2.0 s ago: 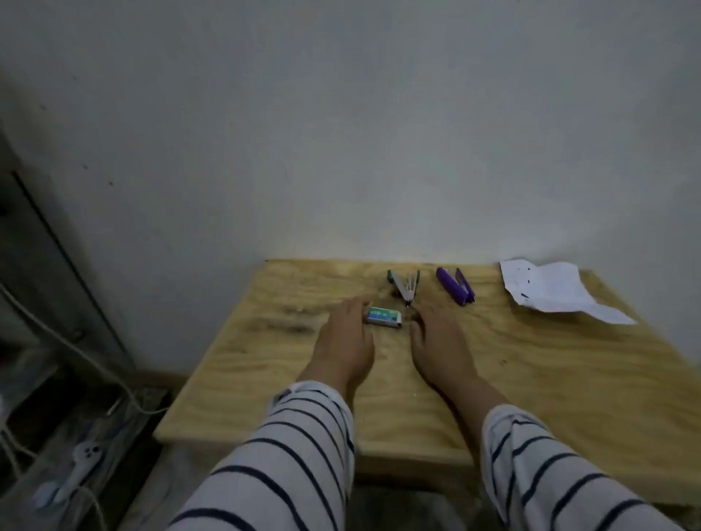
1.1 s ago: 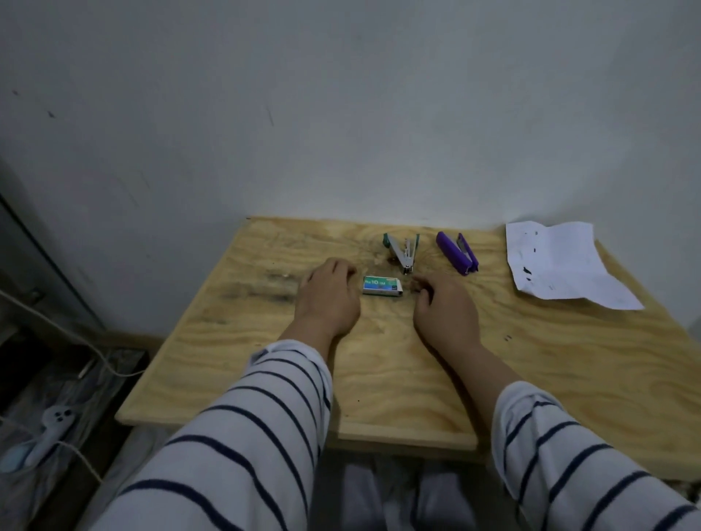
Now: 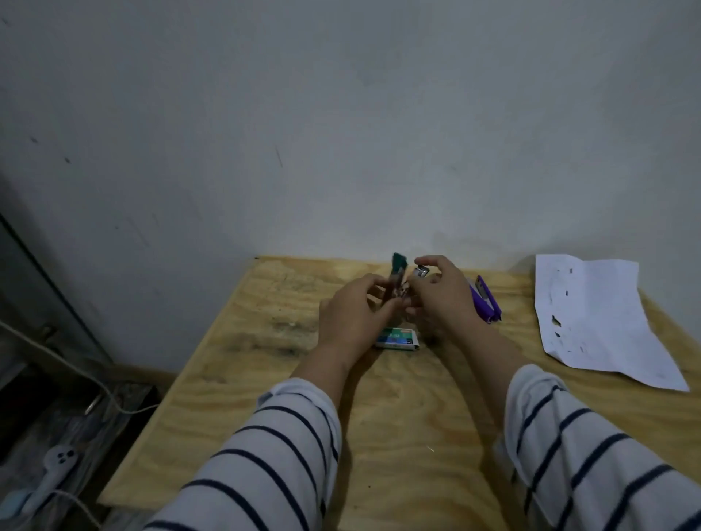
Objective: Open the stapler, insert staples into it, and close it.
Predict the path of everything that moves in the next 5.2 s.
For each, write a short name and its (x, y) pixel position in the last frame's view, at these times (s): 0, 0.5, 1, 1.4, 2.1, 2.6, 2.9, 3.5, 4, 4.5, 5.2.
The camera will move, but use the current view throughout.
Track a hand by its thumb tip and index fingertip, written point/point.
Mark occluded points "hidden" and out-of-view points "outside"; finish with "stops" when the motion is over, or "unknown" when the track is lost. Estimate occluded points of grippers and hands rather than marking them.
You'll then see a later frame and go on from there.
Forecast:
green and silver stapler: (402, 278) (375, 290) (370, 296) (368, 297) (371, 299) (371, 305) (378, 307) (374, 307) (380, 305) (393, 299) (392, 298)
left hand: (403, 297)/(392, 284) (362, 286)/(330, 262) (400, 285)/(373, 303) (394, 286)/(370, 303) (390, 286)/(386, 292) (388, 299)/(399, 288) (393, 299)/(401, 279) (388, 303)/(406, 289) (396, 296)/(386, 297) (383, 288)/(383, 284) (385, 287)/(378, 305)
right hand: (410, 275)/(416, 261) (430, 281)/(430, 274) (416, 281)/(416, 279) (413, 283)/(414, 280) (410, 282)/(411, 279) (418, 283)/(420, 277) (421, 281)/(422, 275) (425, 284)/(418, 277) (426, 281)/(421, 276) (431, 280)/(437, 270) (428, 284)/(427, 282)

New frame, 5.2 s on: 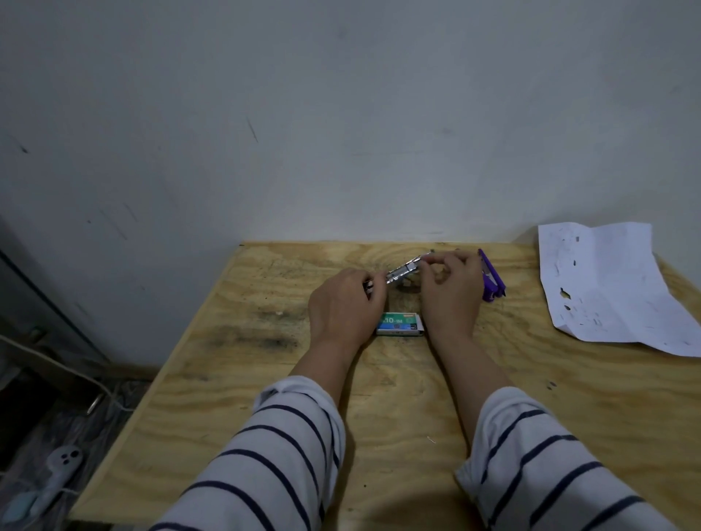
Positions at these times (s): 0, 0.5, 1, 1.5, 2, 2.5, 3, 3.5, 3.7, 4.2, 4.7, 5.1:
green and silver stapler: (386, 279) (377, 279) (380, 278) (380, 281) (385, 285) (383, 287) (375, 290) stops
green and blue staple box: (400, 323) (400, 323) (400, 323) (400, 323) (400, 323) (400, 323) (402, 330) (395, 331) (389, 331) (387, 331) (394, 331) (399, 340)
left hand: (377, 267)/(372, 287) (384, 267)/(374, 281) (379, 267)/(375, 279) (380, 270)/(375, 282) (377, 267)/(370, 283) (362, 285)/(369, 277) (370, 311)/(379, 310) (390, 318)/(395, 309) (390, 326)/(396, 309) (388, 328)/(396, 310) (389, 328)/(395, 310) (393, 335)/(399, 323)
right hand: (424, 262)/(424, 259) (403, 268)/(407, 266) (397, 270)/(402, 271) (405, 264)/(404, 268) (458, 301)/(458, 318) (427, 323)/(424, 314) (426, 336)/(420, 314) (422, 321)/(417, 312) (402, 322)/(402, 314) (395, 328)/(394, 322) (411, 314)/(409, 315) (428, 302)/(423, 297)

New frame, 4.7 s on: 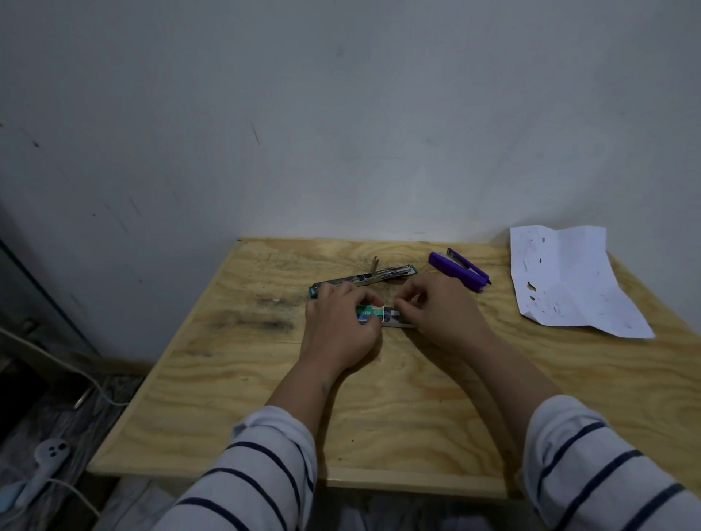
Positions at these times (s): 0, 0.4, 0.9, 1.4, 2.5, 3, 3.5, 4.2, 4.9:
green and blue staple box: (380, 315) (385, 323) (385, 326) stops
left hand: (376, 312)/(381, 298) (379, 316)/(385, 308) (374, 294)/(382, 306) (375, 273)/(367, 257) (374, 277)/(373, 267) (374, 277)/(373, 268) (372, 275)/(371, 266) stops
right hand: (395, 300)/(394, 300) (411, 291)/(407, 287) (415, 303)/(416, 291) (408, 282)/(407, 278) (386, 267)/(384, 269) (383, 269)/(391, 277) (386, 261)/(389, 268) (397, 276)/(373, 266) (409, 281)/(386, 270)

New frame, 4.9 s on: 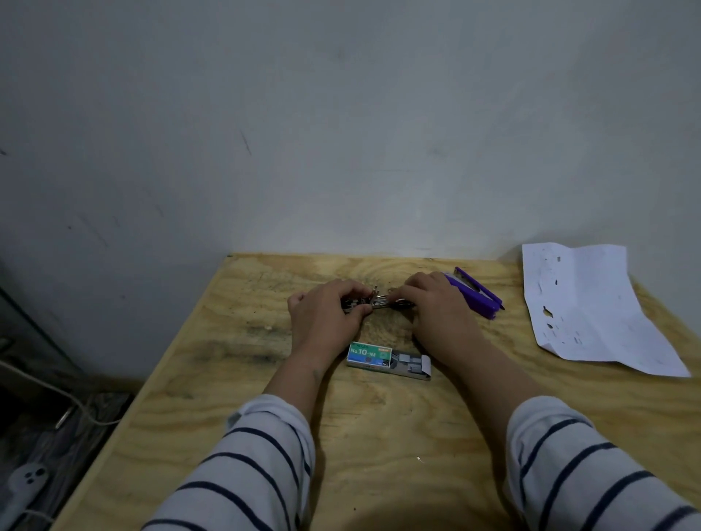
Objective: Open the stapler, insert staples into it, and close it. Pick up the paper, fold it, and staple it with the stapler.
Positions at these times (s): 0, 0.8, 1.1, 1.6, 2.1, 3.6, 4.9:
green and silver stapler: (365, 302) (368, 301) (373, 303) (376, 309) (375, 308) (387, 290) (631, 325)
left hand: (370, 299)/(369, 286) (370, 300)/(370, 289) (377, 296)/(376, 289) (382, 307)/(382, 303) (376, 303)/(384, 301) (387, 292)/(382, 280) (560, 305)/(525, 271)
right hand: (414, 306)/(390, 293) (412, 301)/(410, 285) (410, 304)/(407, 291) (405, 308)/(403, 294) (405, 307)/(403, 292) (410, 273)/(416, 252) (650, 306)/(615, 312)

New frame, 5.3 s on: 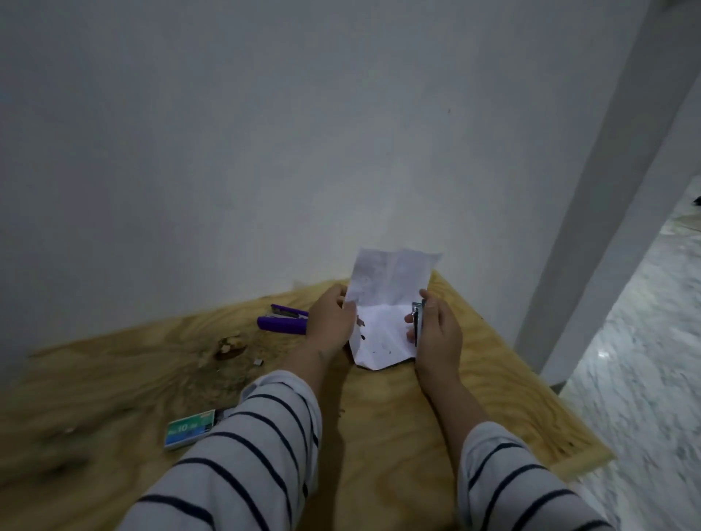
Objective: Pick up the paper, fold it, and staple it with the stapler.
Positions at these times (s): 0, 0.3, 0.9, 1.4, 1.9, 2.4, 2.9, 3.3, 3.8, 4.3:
green and silver stapler: (417, 322) (429, 306) (320, 315) (286, 318) (216, 332) (201, 326) (187, 322) (188, 318) (188, 323) (195, 330)
creased white paper: (387, 307) (373, 310) (269, 287) (193, 284) (146, 266) (146, 266) (151, 272) (176, 285) (176, 281) (174, 289)
left hand: (353, 294)/(358, 296) (324, 298)/(343, 294) (254, 302)/(224, 274) (193, 303)/(170, 278) (186, 300)/(125, 272) (188, 300)/(125, 274) (191, 306)/(133, 278) (198, 301)/(167, 279) (178, 296)/(170, 290) (174, 296)/(174, 295)
right hand: (431, 299)/(416, 291) (442, 296)/(428, 287) (298, 289)/(322, 277) (270, 302)/(285, 294) (207, 313)/(233, 296) (216, 305)/(208, 300) (206, 308)/(201, 310) (209, 305)/(205, 313) (203, 313)/(206, 306) (207, 317)/(214, 311)

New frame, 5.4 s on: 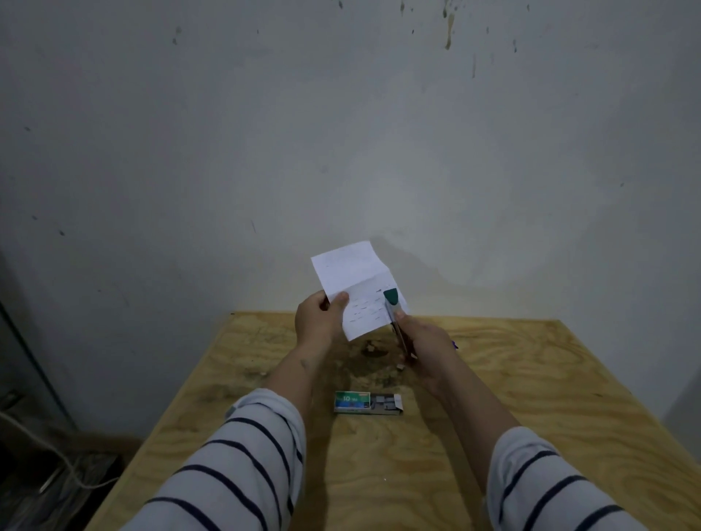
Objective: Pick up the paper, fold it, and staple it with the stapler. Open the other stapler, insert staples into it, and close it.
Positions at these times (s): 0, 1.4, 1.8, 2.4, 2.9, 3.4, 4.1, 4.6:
green and silver stapler: (399, 321) (434, 331) (438, 333) (444, 336) stops
purple stapler: (453, 345) (453, 345) (385, 309) (345, 331) (360, 325) (359, 332) (370, 327) (355, 377)
creased white paper: (358, 287) (345, 333) (347, 333) (335, 329) stops
left hand: (342, 291)/(341, 294) (342, 341)/(330, 326) (339, 330)/(329, 319) (365, 307)/(363, 307) (324, 318)/(332, 300) (371, 312)/(378, 332) (377, 323)/(369, 310) (360, 353)/(353, 356)
right hand: (394, 311)/(387, 324) (423, 325)/(432, 321) (407, 338)/(422, 322) (383, 307)/(380, 304) (431, 317)/(417, 312) (413, 312)/(399, 316) (404, 351)/(399, 340) (402, 361)/(398, 353)

